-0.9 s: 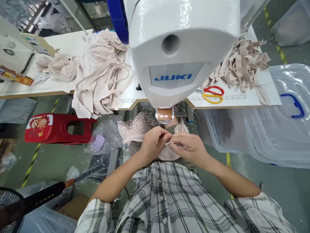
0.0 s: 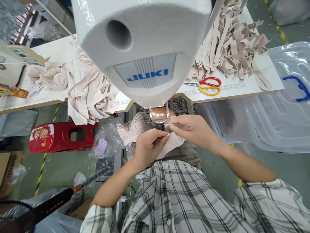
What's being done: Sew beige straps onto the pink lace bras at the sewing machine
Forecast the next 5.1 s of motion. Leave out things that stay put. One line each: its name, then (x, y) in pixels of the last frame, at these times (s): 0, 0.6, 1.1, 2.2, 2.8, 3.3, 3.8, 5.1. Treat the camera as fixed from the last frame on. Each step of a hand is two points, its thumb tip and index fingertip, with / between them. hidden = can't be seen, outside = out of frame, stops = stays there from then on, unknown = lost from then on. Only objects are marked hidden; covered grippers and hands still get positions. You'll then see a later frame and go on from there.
pink lace bra: (170, 142) (167, 143) (168, 143) (158, 128) (166, 125) (171, 119) (172, 119) (169, 132)
beige strap: (174, 126) (178, 131) (176, 130) (167, 110) (165, 112) hidden hidden (167, 111)
left hand: (166, 135)/(168, 137) (168, 134)/(167, 137) (165, 131)/(163, 139) (147, 120)/(157, 117) (154, 122)/(159, 114) (154, 117)/(158, 115) (154, 117)/(159, 113) (159, 130)/(161, 132)
right hand: (172, 126)/(168, 129) (171, 135)/(170, 140) (169, 134)/(168, 137) (164, 115)/(158, 113) (168, 115)/(163, 110) (166, 106)/(166, 107) (165, 105)/(160, 104) (167, 128)/(170, 132)

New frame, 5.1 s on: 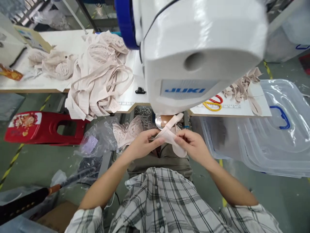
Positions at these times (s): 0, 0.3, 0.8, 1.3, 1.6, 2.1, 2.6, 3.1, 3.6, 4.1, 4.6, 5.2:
pink lace bra: (173, 141) (143, 156) (131, 159) (154, 156) (156, 156) (162, 154) (162, 156) (159, 157) (157, 154) (155, 157) (159, 153) (162, 154)
beige strap: (174, 120) (148, 135) (131, 135) (159, 138) (152, 134) (160, 134) (165, 134) (166, 133) (153, 139) (152, 134) (146, 126) (154, 133)
red and yellow scissors: (212, 103) (212, 103) (212, 103) (212, 103) (212, 103) (212, 103) (208, 115) (170, 150) (173, 151) (165, 149) (182, 148) (213, 103)
left hand: (165, 137)/(164, 140) (141, 143)/(143, 151) (128, 139)/(127, 149) (153, 136)/(153, 141) (153, 137)/(154, 143) (156, 135)/(152, 144) (155, 134)/(156, 141) (155, 137)/(159, 142) (153, 134)/(152, 143) (152, 135)/(152, 142) (146, 133)/(148, 135) (153, 136)/(149, 140)
right hand: (173, 136)/(173, 141) (148, 152)/(152, 157) (130, 137)/(129, 137) (152, 143)/(151, 143) (157, 140)/(154, 135) (170, 132)/(165, 131) (205, 115)/(207, 113) (172, 153)/(171, 143) (175, 154)/(173, 146) (166, 151)/(164, 142) (182, 147)/(181, 141) (182, 134)/(180, 129)

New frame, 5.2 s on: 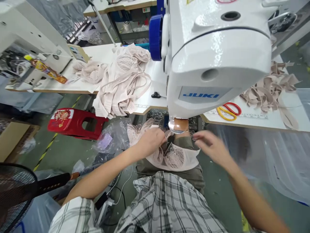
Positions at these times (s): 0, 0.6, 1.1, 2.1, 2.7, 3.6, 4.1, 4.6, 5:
pink lace bra: (173, 157) (189, 146) (188, 139) (189, 138) (193, 141) (193, 140) (181, 150) (176, 153) (170, 173)
beige strap: (167, 135) (194, 122) hidden hidden hidden hidden (201, 149) (197, 160) (173, 153)
left hand: (166, 138)/(162, 141) (181, 132)/(180, 134) (177, 126)/(178, 124) (176, 126)/(176, 125) (176, 127)/(175, 125) (176, 127)/(177, 126) (180, 150)/(179, 142) (172, 146)/(169, 150) (172, 168)/(159, 174)
right hand: (195, 139)/(193, 134) (191, 121)/(193, 122) (185, 112)/(191, 112) (184, 109)/(185, 109) (187, 109)/(187, 110) (191, 110)/(191, 112) (184, 154)/(183, 154) (181, 160)/(178, 158) (188, 153)/(186, 148)

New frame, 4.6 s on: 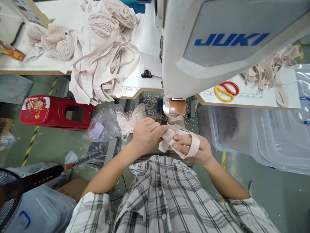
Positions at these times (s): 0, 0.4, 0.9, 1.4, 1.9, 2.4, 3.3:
pink lace bra: (172, 139) (165, 158) (184, 139) (190, 152) (179, 144) (175, 150) (175, 132)
beige strap: (195, 144) (169, 139) hidden hidden hidden hidden hidden
beige strap: hidden hidden hidden hidden (237, 84) (187, 123) (182, 109)
left hand: (167, 132)/(164, 136) (169, 158)/(154, 164) (166, 121)/(158, 120) (200, 137)/(191, 140) (181, 128)/(171, 132) (177, 133)/(165, 138) (172, 113)/(178, 108)
right hand: (177, 145)/(175, 143) (182, 136)/(180, 131) (201, 144)/(197, 144) (244, 67)/(238, 78) (234, 72)/(226, 82) (182, 130)/(175, 133) (184, 86)/(187, 88)

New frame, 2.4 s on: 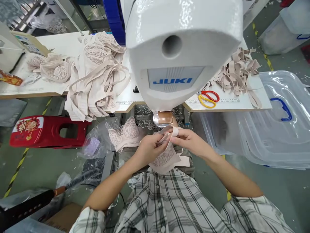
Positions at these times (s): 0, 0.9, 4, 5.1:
pink lace bra: (166, 158) (164, 145) (168, 132) (182, 147)
beige strap: (174, 131) (168, 114) hidden hidden
left hand: (167, 141)/(157, 147) (160, 124)/(166, 119) (159, 123)/(164, 120) (174, 141)/(178, 136)
right hand: (169, 139)/(164, 141) (168, 100)/(171, 101) unknown

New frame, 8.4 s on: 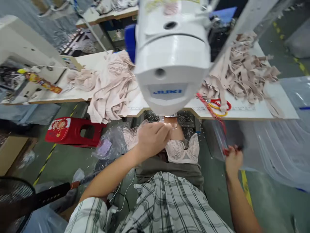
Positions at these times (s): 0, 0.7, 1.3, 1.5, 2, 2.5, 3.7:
black thread snips on a red cord: (232, 150) (180, 133) (185, 133) (187, 130) (177, 118) (213, 147) hidden
left hand: (170, 128)/(169, 131) (170, 128)/(169, 131) (165, 115)/(159, 124) (166, 114)/(158, 125) (167, 114)/(163, 123) (176, 138)/(178, 138) (166, 116)/(166, 123)
right hand: (223, 141)/(219, 142) (184, 128)/(176, 137) (183, 131)/(178, 136) (182, 129)/(180, 134) (172, 114)/(168, 114) (200, 149)/(208, 154) (206, 144)/(206, 142)

